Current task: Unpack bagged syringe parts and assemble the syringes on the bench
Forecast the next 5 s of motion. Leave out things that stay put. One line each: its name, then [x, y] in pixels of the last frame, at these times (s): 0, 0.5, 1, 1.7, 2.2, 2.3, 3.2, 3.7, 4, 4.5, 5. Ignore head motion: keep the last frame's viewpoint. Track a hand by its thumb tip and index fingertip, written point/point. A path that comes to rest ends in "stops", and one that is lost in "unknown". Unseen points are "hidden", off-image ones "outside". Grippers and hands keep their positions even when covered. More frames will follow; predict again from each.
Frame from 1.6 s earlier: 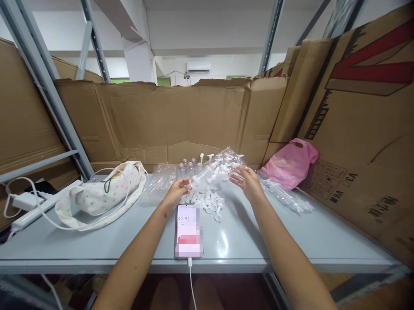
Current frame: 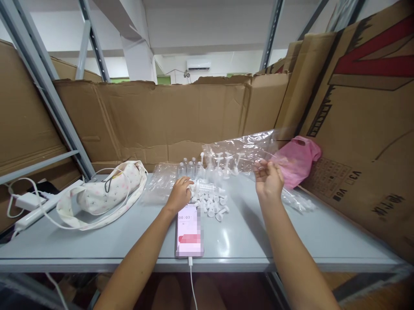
clear plastic bag: [243, 152] [215, 178] [208, 169] [204, 161] [203, 162] [202, 164] [199, 225] [207, 214] [203, 180] [203, 169] [162, 163]
left hand: [190, 190]/[196, 185] [184, 178]/[193, 169] [195, 184]/[192, 178] [194, 183]/[191, 182] [193, 181]/[192, 183] [192, 180]/[192, 183] [193, 181]/[198, 177] [181, 172]/[187, 172] [191, 179]/[194, 178] [192, 181]/[191, 181] [159, 172]/[159, 172]
right hand: [269, 161]/[270, 163] [237, 168]/[240, 165] [237, 165]/[236, 163] [213, 184]/[214, 171] [212, 182]/[212, 174] [211, 183]/[212, 177] [214, 179]/[213, 182] [214, 182]/[211, 182] [217, 177]/[218, 179] stops

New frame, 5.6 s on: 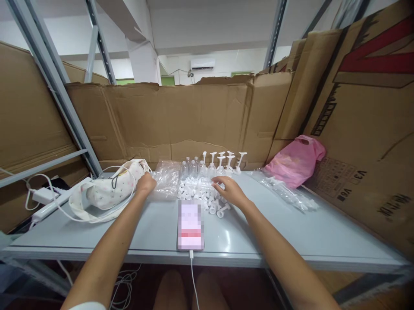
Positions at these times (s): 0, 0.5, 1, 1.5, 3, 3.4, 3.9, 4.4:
clear syringe barrel: [205, 183] [205, 183] [205, 183] [208, 177] [221, 171] [223, 173] [215, 177] [212, 179]
left hand: [153, 183]/[153, 179] [158, 172]/[157, 171] [180, 181]/[181, 177] [199, 174]/[199, 167] [185, 174]/[186, 176] [191, 179]/[191, 178] [207, 186]/[204, 180] [196, 178]/[198, 194]
right hand: [214, 185]/[212, 183] [209, 190]/[208, 179] [211, 186]/[208, 176] [211, 184]/[210, 173] [222, 174]/[226, 166] [222, 174]/[227, 165] [218, 176]/[221, 175] [215, 182]/[218, 174]

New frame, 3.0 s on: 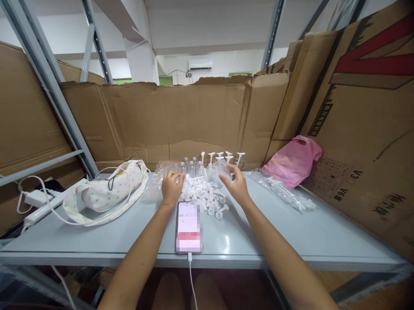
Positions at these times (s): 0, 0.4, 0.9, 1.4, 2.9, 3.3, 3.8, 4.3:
clear syringe barrel: [220, 171] [222, 173] [214, 177] [211, 180] [210, 179] [234, 170] [234, 178] [235, 178]
left hand: [183, 175]/[184, 177] [190, 180]/[190, 179] [205, 187]/[203, 181] [195, 179]/[196, 195] [194, 178]/[194, 186] [189, 175]/[189, 182] [194, 184]/[193, 181] [194, 191]/[197, 183]
right hand: [221, 175]/[224, 167] [221, 175]/[226, 165] [216, 177]/[219, 176] [214, 183]/[217, 175] [218, 181]/[212, 173] [232, 171]/[236, 163] [233, 181]/[237, 178] [232, 180]/[235, 173]

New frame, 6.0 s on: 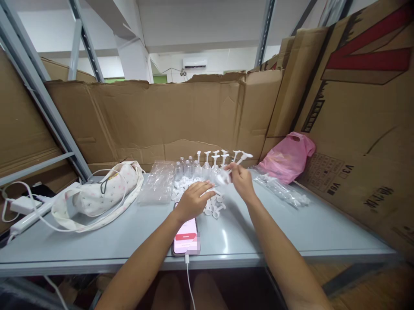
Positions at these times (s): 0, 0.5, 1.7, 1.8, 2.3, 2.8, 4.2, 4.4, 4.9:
clear plastic bag: [281, 189] [281, 189] [272, 183] [271, 184] [264, 175] [209, 184] [205, 184] [215, 180] [207, 173]
clear syringe barrel: hidden hidden hidden hidden [269, 179] [218, 182] [211, 180] [213, 179] [205, 175]
left hand: [204, 196]/[215, 195] [203, 197]/[210, 197] [203, 198]/[207, 199] [203, 198]/[207, 199] [205, 198]/[211, 196] [189, 179]/[193, 175] [200, 190]/[200, 176] [194, 184]/[194, 175] [192, 184]/[191, 177]
right hand: [234, 163]/[226, 168] [236, 177]/[238, 178] [271, 183]/[285, 184] [272, 188]/[285, 189] [281, 183]/[281, 181] [237, 184]/[230, 179] [217, 179]/[214, 167] [241, 154]/[243, 143] [225, 168]/[221, 167]

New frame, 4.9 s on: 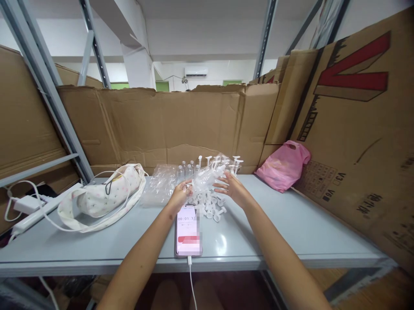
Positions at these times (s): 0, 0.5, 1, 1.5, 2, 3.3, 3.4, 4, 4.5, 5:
clear plastic bag: [211, 177] [221, 174] [238, 162] [284, 160] [273, 163] [217, 166] [215, 171] [195, 160] [198, 156] [198, 156]
clear syringe barrel: [207, 179] [206, 182] [205, 181] [206, 187] [207, 191] hidden hidden hidden hidden hidden
left hand: [194, 188]/[193, 181] [189, 187]/[189, 181] [187, 187]/[188, 181] [189, 187]/[192, 183] [192, 187]/[195, 180] [184, 173]/[191, 174] [183, 173]/[195, 175] [191, 184]/[187, 183] [194, 194]/[195, 176] [191, 184]/[195, 182]
right hand: [226, 173]/[222, 172] [238, 171]/[234, 169] [255, 165]/[252, 160] [299, 173]/[300, 160] [290, 177]/[288, 166] [237, 161]/[237, 159] [235, 162]/[234, 160] [211, 184]/[209, 182] [214, 181]/[211, 181] [212, 184]/[208, 183]

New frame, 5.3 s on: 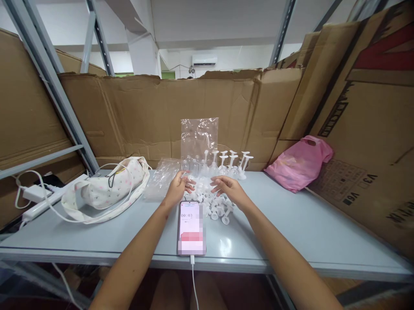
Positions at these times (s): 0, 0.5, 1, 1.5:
clear plastic bag: [200, 153] [206, 149] [180, 157] [163, 175]
left hand: [189, 175]/[191, 173] [187, 175]/[187, 173] [162, 175]/[160, 177] [151, 186]/[149, 186]
right hand: [214, 182]/[212, 181] [214, 181]/[215, 182] [220, 181]/[217, 179] [216, 193]/[216, 181]

